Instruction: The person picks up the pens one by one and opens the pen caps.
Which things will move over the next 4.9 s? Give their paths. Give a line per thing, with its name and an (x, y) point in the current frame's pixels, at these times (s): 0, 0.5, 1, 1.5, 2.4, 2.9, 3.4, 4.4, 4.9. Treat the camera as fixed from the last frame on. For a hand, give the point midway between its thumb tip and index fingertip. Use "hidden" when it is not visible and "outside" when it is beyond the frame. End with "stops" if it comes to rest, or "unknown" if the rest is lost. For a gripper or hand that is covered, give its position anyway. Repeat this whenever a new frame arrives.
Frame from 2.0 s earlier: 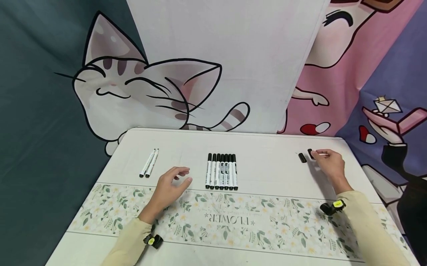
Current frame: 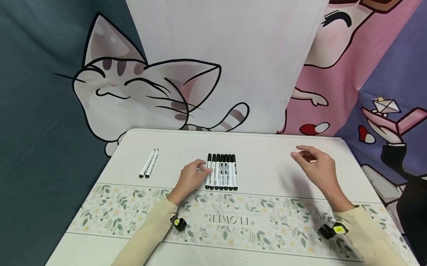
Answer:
white marker pen: (208, 175) (208, 175) (207, 175) (206, 174) (206, 166) (208, 173) (214, 180) (217, 182) (216, 185)
black pen cap: (209, 157) (210, 157) (209, 157) (211, 157) (217, 154) (224, 162) (232, 170) (234, 175) (234, 177)
left hand: (208, 167) (209, 168) (208, 169) (206, 170) (207, 166) (212, 172) (217, 179) (221, 185) (221, 186)
right hand: (295, 151) (273, 159) (261, 163) (252, 163) (246, 154) (237, 158) (229, 171) (231, 178) (231, 180)

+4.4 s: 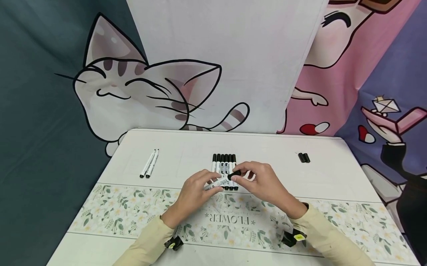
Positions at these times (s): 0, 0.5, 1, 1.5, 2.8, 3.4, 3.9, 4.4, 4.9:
white marker pen: (218, 182) (217, 184) (218, 184) (217, 185) (208, 178) (192, 166) (167, 158) (150, 150) (144, 155)
black pen cap: (234, 174) (234, 176) (235, 177) (235, 178) (245, 171) (252, 166) (259, 162) (266, 158) (274, 153)
left hand: (222, 184) (222, 186) (222, 186) (222, 187) (213, 180) (193, 169) (168, 160) (148, 153) (141, 157)
right hand: (232, 177) (232, 180) (232, 181) (232, 182) (245, 173) (252, 169) (259, 165) (267, 160) (277, 155)

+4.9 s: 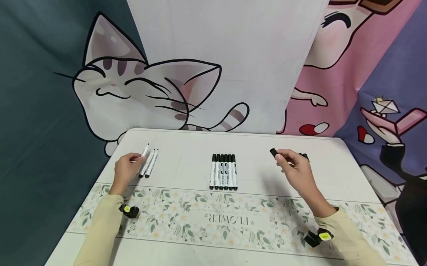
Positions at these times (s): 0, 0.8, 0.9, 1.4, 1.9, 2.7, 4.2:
black pen cap: (274, 153) (287, 149) (289, 148) (298, 143) (310, 142) (314, 154) (309, 159)
left hand: (140, 157) (141, 161) (141, 161) (140, 161) (148, 157) (174, 169) (203, 164)
right hand: (276, 155) (290, 148) (291, 148) (301, 142) (314, 141) (318, 153) (313, 148)

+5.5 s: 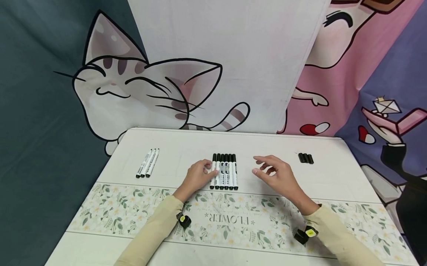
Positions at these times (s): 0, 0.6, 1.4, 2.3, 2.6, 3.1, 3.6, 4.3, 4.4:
white marker pen: (213, 174) (212, 175) (208, 170) (212, 175) (214, 178) (216, 183) (219, 182) stops
black pen cap: (215, 157) (214, 157) (212, 153) (227, 164) (230, 169) (234, 175) stops
left hand: (215, 168) (213, 169) (206, 170) (215, 175) (217, 180) (221, 184) (226, 184) stops
right hand: (254, 165) (242, 169) (239, 165) (237, 162) (234, 167) (231, 177) (233, 174) (232, 178) (232, 178)

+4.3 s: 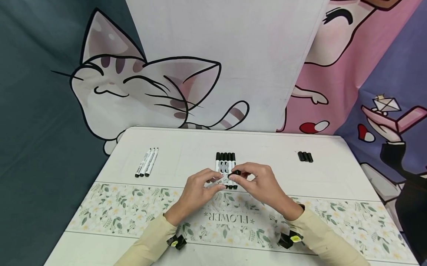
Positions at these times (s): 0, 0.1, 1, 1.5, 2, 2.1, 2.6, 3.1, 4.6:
white marker pen: (219, 181) (219, 181) (218, 183) (218, 183) (217, 183) (217, 184) (217, 184) (206, 178) (139, 152)
black pen cap: (234, 174) (234, 174) (235, 175) (235, 176) (234, 177) (234, 177) (234, 178) (243, 168) (273, 153)
left hand: (224, 184) (223, 184) (223, 185) (223, 185) (222, 184) (222, 184) (221, 184) (209, 178) (138, 153)
right hand: (231, 177) (231, 178) (231, 179) (231, 180) (232, 180) (231, 180) (232, 180) (242, 170) (276, 154)

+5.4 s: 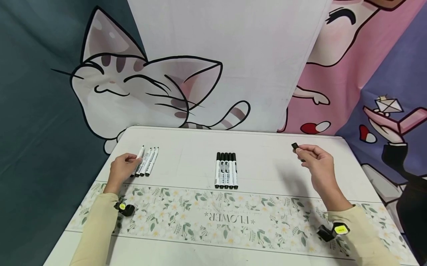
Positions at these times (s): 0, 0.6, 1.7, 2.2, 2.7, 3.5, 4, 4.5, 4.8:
black pen cap: (296, 147) (310, 143) (322, 149) (320, 154) (316, 157) stops
left hand: (136, 159) (137, 159) (161, 160) (175, 164) (181, 166) (199, 161) (210, 162) (218, 165) (218, 166)
right hand: (297, 149) (314, 145) (323, 149) (322, 156) (320, 157) (325, 147) (304, 144) (272, 156) (259, 163)

